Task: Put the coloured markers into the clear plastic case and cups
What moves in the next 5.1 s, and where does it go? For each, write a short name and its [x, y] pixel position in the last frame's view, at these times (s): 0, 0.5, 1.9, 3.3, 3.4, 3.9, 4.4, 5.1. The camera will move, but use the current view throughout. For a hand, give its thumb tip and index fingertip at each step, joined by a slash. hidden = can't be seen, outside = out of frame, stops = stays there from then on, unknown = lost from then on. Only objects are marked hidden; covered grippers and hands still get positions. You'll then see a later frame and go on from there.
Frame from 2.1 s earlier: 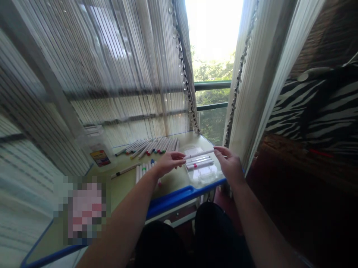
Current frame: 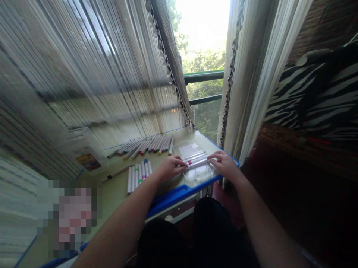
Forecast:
white marker with pink end: [150, 167] [150, 167] [147, 176] [150, 165] [151, 163] [152, 160] [154, 167] [167, 157]
left hand: [188, 168]/[189, 167] [186, 169]/[188, 169] [144, 161]/[148, 159] [145, 152]/[145, 148] [146, 153]/[146, 147] [144, 152]/[143, 149] [150, 150]/[150, 160] [158, 157]/[161, 158]
right hand: [209, 159]/[207, 159] [208, 159]/[206, 160] [151, 178]/[148, 176] [158, 177]/[156, 168] [159, 177]/[157, 168] [161, 172]/[159, 169] [166, 168]/[165, 168] [181, 156]/[179, 154]

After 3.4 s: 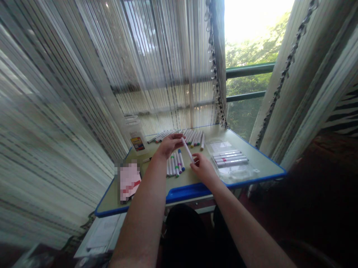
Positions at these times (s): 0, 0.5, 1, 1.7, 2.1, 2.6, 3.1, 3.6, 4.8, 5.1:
white marker with pink end: [188, 150] [189, 148] [191, 155] [207, 146] [232, 154] [236, 159] [235, 161] stops
left hand: [182, 141]/[182, 136] [181, 140]/[181, 137] [187, 139]/[185, 148] [197, 146]/[197, 147] [223, 157]/[222, 157] [226, 162]/[226, 161] [224, 162]/[223, 161] [224, 163]/[222, 165] [225, 162]/[223, 164] [220, 160]/[220, 161]
right hand: [193, 164]/[191, 157] [195, 160]/[192, 158] [200, 158]/[199, 158] [220, 148]/[216, 147] [249, 150]/[243, 148] [249, 156]/[245, 156] [249, 159]/[245, 160] [246, 159]/[242, 160] [246, 159]/[242, 159] [249, 158]/[245, 158]

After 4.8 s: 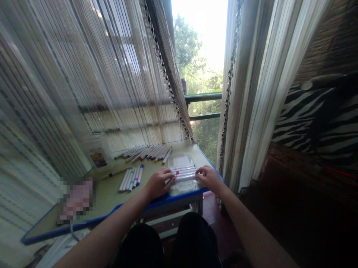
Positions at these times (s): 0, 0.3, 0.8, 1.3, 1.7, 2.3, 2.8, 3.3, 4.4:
white marker with blue cap: [140, 176] [140, 176] [140, 176] [145, 181] [150, 176] [148, 167] [146, 174] [149, 174] [149, 172]
left hand: [175, 179]/[176, 180] [172, 176]/[173, 177] [144, 158]/[148, 157] [143, 171]/[149, 169] [143, 174]/[150, 168] [147, 166]/[153, 162] [145, 176]/[150, 176] [143, 168]/[143, 178] [139, 172]/[143, 168]
right hand: [198, 175]/[195, 175] [199, 173]/[197, 174] [141, 190]/[137, 189] [144, 189]/[143, 187] [153, 180]/[153, 180] [150, 181]/[151, 179] [153, 175]/[160, 167] [157, 174]/[160, 171] [158, 175]/[161, 173]

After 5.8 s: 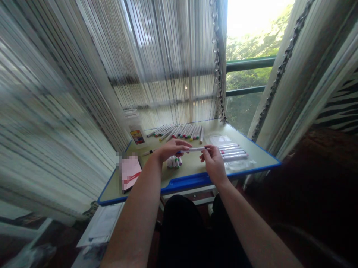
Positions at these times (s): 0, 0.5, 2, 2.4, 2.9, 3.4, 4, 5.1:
white marker with blue cap: [195, 150] [194, 144] [237, 148] [234, 152] [234, 155] [234, 157] [234, 156] [231, 155]
left hand: [190, 149]/[192, 148] [183, 143]/[184, 142] [226, 152]/[221, 150] [222, 156]/[221, 151] [222, 157]/[222, 154] [221, 158]/[221, 156] [221, 158]/[223, 157] [219, 157]/[218, 157]
right hand: [204, 148]/[205, 147] [206, 148]/[207, 147] [259, 147]/[254, 146] [254, 150]/[249, 150] [252, 153]/[248, 152] stops

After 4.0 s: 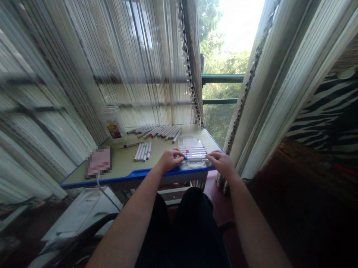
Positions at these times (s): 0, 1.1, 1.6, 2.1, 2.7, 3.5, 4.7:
white marker with blue cap: [195, 158] [189, 156] [153, 143] [154, 148] [156, 146] stops
white marker with purple band: [146, 152] [146, 152] [146, 152] [146, 152] [146, 152] [144, 162] [144, 161]
left hand: [183, 158]/[185, 158] [181, 157]/[181, 157] [153, 148]/[152, 150] [154, 156]/[153, 157] [146, 156]/[143, 155] [135, 162]/[137, 159] [134, 160]/[133, 158]
right hand: [207, 156]/[206, 157] [207, 157]/[207, 156] [181, 167]/[181, 161] [194, 165]/[193, 165] [153, 157]/[149, 155] [147, 159]/[146, 158] [151, 157]/[149, 156]

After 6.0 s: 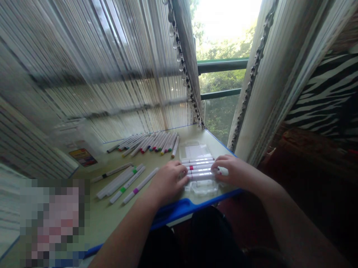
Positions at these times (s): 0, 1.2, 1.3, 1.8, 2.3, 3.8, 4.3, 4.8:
white marker with bright green band: [127, 185] [127, 185] [127, 185] [128, 186] [131, 185] [117, 196] stops
white marker with light green cap: [121, 182] [121, 182] [121, 182] [121, 182] [121, 182] [127, 182] [127, 184] [127, 187]
left hand: [189, 177]/[188, 177] [143, 178]/[146, 172] [125, 183]/[129, 177] [117, 196]/[125, 190] [122, 194]/[127, 188] [114, 188]/[120, 187] [111, 189]/[119, 184] [116, 191]/[124, 188]
right hand: [215, 175]/[211, 173] [187, 172]/[183, 171] [164, 178]/[159, 179] [142, 177]/[137, 177] [142, 177]/[142, 175] [146, 171]/[147, 175] [139, 175]/[137, 175] [137, 176]/[137, 177]

